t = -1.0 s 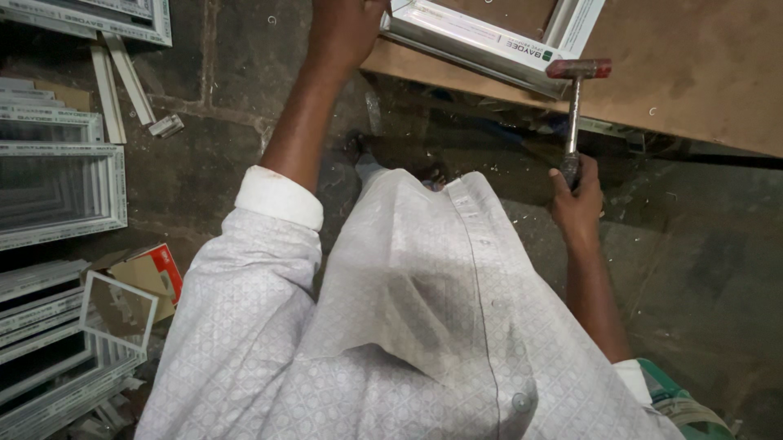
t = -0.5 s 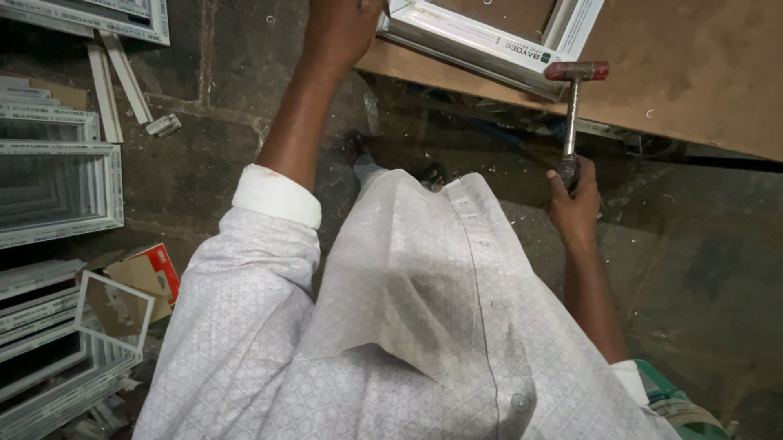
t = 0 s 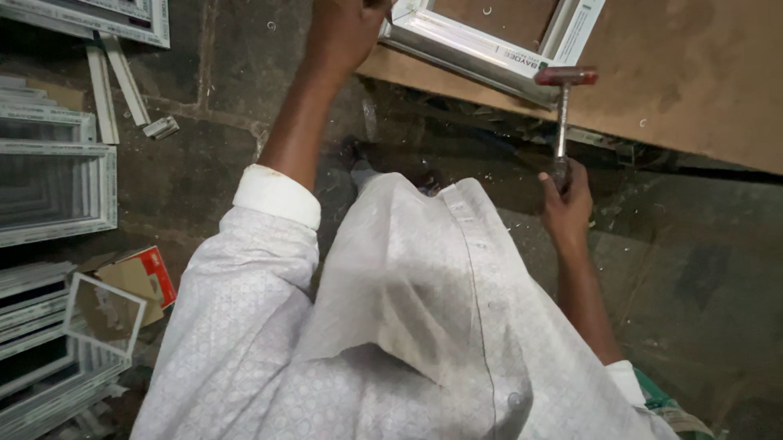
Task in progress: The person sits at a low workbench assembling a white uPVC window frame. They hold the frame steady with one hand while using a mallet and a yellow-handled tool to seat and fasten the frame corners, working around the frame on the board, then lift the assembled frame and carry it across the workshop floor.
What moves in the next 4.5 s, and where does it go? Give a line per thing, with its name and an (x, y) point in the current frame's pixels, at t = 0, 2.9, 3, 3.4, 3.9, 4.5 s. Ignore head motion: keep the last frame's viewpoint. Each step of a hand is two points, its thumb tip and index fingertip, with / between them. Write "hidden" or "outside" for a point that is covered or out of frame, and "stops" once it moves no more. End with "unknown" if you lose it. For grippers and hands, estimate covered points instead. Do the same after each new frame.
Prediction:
red-headed mallet with metal shaft: (563, 125) (528, 49) (538, 53) (505, 41) (460, 40) (464, 34)
yellow-handled chisel: hidden (411, 2) (410, 1) outside outside outside
right hand: (542, 173)/(561, 158) (539, 126)/(555, 72) (528, 133)/(540, 79) (517, 124)/(536, 58) (489, 137)/(498, 74) (486, 126)/(508, 73)

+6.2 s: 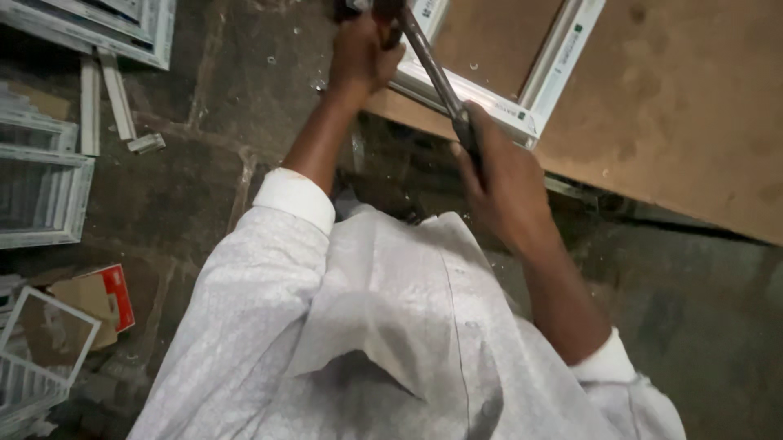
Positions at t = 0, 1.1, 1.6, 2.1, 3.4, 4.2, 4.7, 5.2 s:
red-headed mallet with metal shaft: (431, 66) (420, 109) (410, 91) (414, 76) (400, 81) (407, 74) (445, 77) (447, 90)
yellow-handled chisel: (389, 33) (384, 49) (370, 55) (373, 36) (371, 40) (375, 40) (375, 43) (366, 58)
left hand: (407, 43)/(394, 25) (398, 58)/(387, 43) (387, 52)/(380, 45) (392, 48)/(379, 12) (395, 45)/(381, 36) (392, 54)/(379, 26) (392, 51)/(383, 21) (382, 66)/(367, 40)
right hand: (454, 151)/(469, 102) (451, 175)/(463, 134) (438, 164)/(452, 131) (430, 154)/(444, 109) (426, 155)/(440, 120) (430, 144)/(445, 105) (439, 149)/(465, 109) (452, 173)/(469, 135)

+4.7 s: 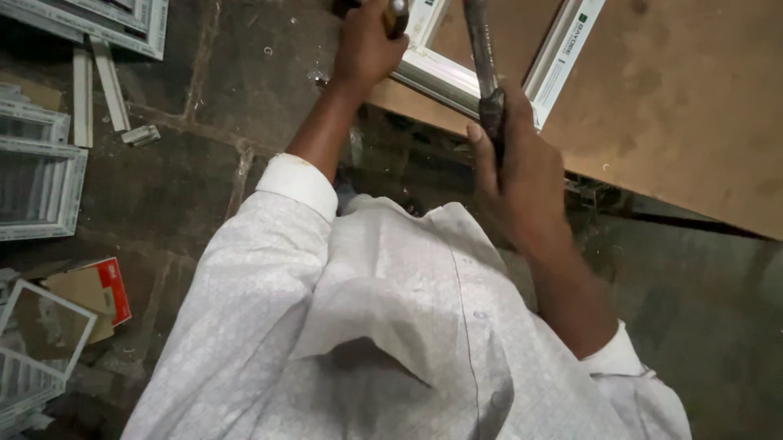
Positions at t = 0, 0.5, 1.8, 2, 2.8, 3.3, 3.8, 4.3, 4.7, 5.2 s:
red-headed mallet with metal shaft: (482, 51) (479, 67) (444, 355) (442, 372) (615, 218) (621, 244) (663, 265) (566, 296) (552, 336) (548, 315)
yellow-handled chisel: (395, 21) (385, 37) (435, 31) (467, 76) (505, 147) (532, 141) (518, 145) hidden hidden hidden
left hand: (413, 29)/outside (401, 46)/(386, 18) (461, 54)/(454, 15) (470, 95)/(472, 56) (519, 155)/(506, 123) (547, 154)/(528, 128) (539, 158)/(518, 134) (539, 110)/(524, 115) (551, 115)/(533, 115) (545, 117)/(527, 113)
right hand: (473, 130)/(501, 87) (482, 156)/(501, 116) (399, 377)/(408, 379) (422, 375)/(433, 379) (620, 258)/(614, 265) (624, 289)/(631, 275) (683, 289)/(676, 272) (571, 306)/(562, 307) (554, 359)/(551, 358) (552, 328)/(548, 318)

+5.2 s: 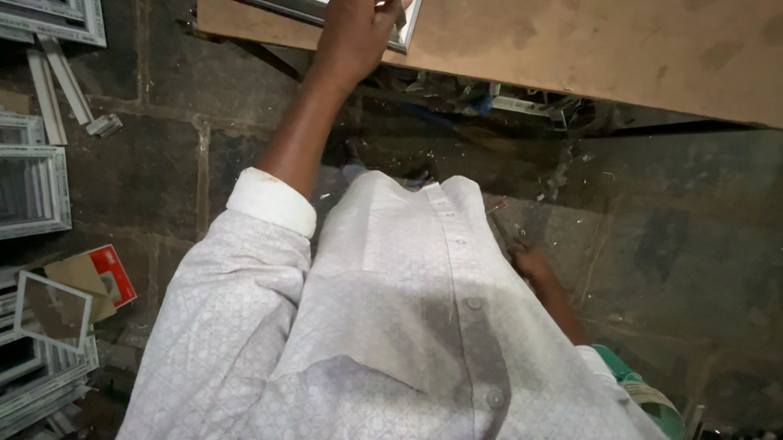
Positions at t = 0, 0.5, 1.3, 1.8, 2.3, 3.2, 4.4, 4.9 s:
red-headed mallet with metal shaft: (503, 232) (503, 240) (510, 207) (484, 33) (463, 31) (513, 99) (493, 71) (465, 26)
yellow-handled chisel: hidden outside outside outside (401, 15) outside (397, 1) outside
left hand: (405, 2)/(391, 3) (406, 3)/outside (414, 8)/outside (415, 13)/outside (405, 31)/outside (407, 13)/outside (411, 16)/outside (411, 11)/outside
right hand: (505, 244)/(505, 237) (505, 264)/(504, 258) (515, 227)/(519, 213) (512, 123)/(529, 64) (504, 127)/(510, 71) (527, 173)/(544, 139) (512, 156)/(529, 116) (498, 126)/(500, 68)

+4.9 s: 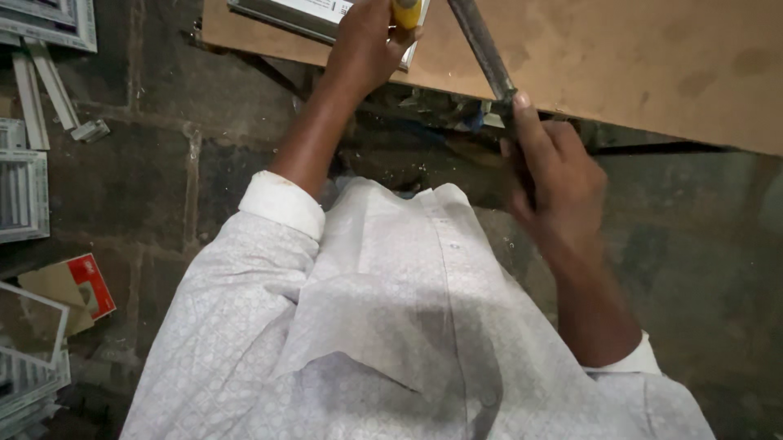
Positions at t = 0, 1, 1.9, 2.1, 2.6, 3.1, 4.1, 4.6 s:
red-headed mallet with metal shaft: (481, 46) (458, 42) (468, 54) (464, 56) (472, 58) (501, 108) (526, 138) (526, 135)
yellow-handled chisel: (406, 15) (401, 15) (410, 26) (409, 26) (410, 30) (351, 26) (390, 17) (389, 16)
left hand: (417, 29)/(401, 1) (416, 31)/outside (417, 37)/outside (418, 41)/(408, 8) (408, 48)/(403, 15) (373, 40)/(346, 11) (407, 34)/(389, 17) (406, 31)/(387, 10)
right hand: (510, 146)/(518, 89) (505, 147)/(504, 90) (511, 159)/(512, 105) (514, 167)/(514, 107) (517, 168)/(520, 108) (514, 178)/(528, 146) (527, 186)/(541, 163) (526, 184)/(542, 159)

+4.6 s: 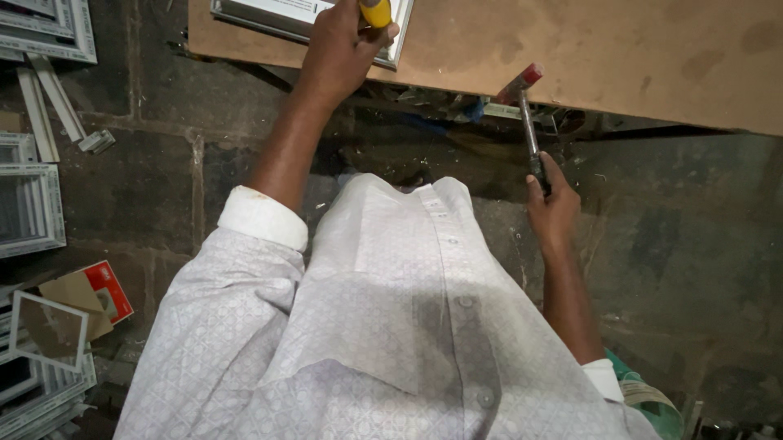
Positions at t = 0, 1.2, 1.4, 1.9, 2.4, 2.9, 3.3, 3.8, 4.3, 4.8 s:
red-headed mallet with metal shaft: (529, 127) (520, 135) (518, 130) (518, 133) (518, 134) (518, 134) (478, 77) (445, 48) (415, 48) (434, 47)
yellow-handled chisel: (377, 13) (367, 30) (352, 7) (357, 17) (360, 19) (363, 18) (374, 21) (373, 18) (368, 13) (361, 13)
left hand: (396, 28)/(374, 7) (371, 50)/outside (377, 32)/outside (380, 36)/outside (383, 39)/outside (385, 37)/(362, 8) (390, 38)/(370, 14) (387, 39)/(368, 3) (384, 31)/(365, 3) (381, 29)/(363, 6)
right hand: (530, 178)/(546, 151) (522, 181)/(534, 171) (517, 182)/(532, 164) (517, 186)/(533, 165) (517, 189)/(536, 167) (517, 187)/(536, 165) (495, 171)/(513, 133) (482, 153)/(474, 86) (469, 149)/(459, 93) (466, 143)/(463, 84)

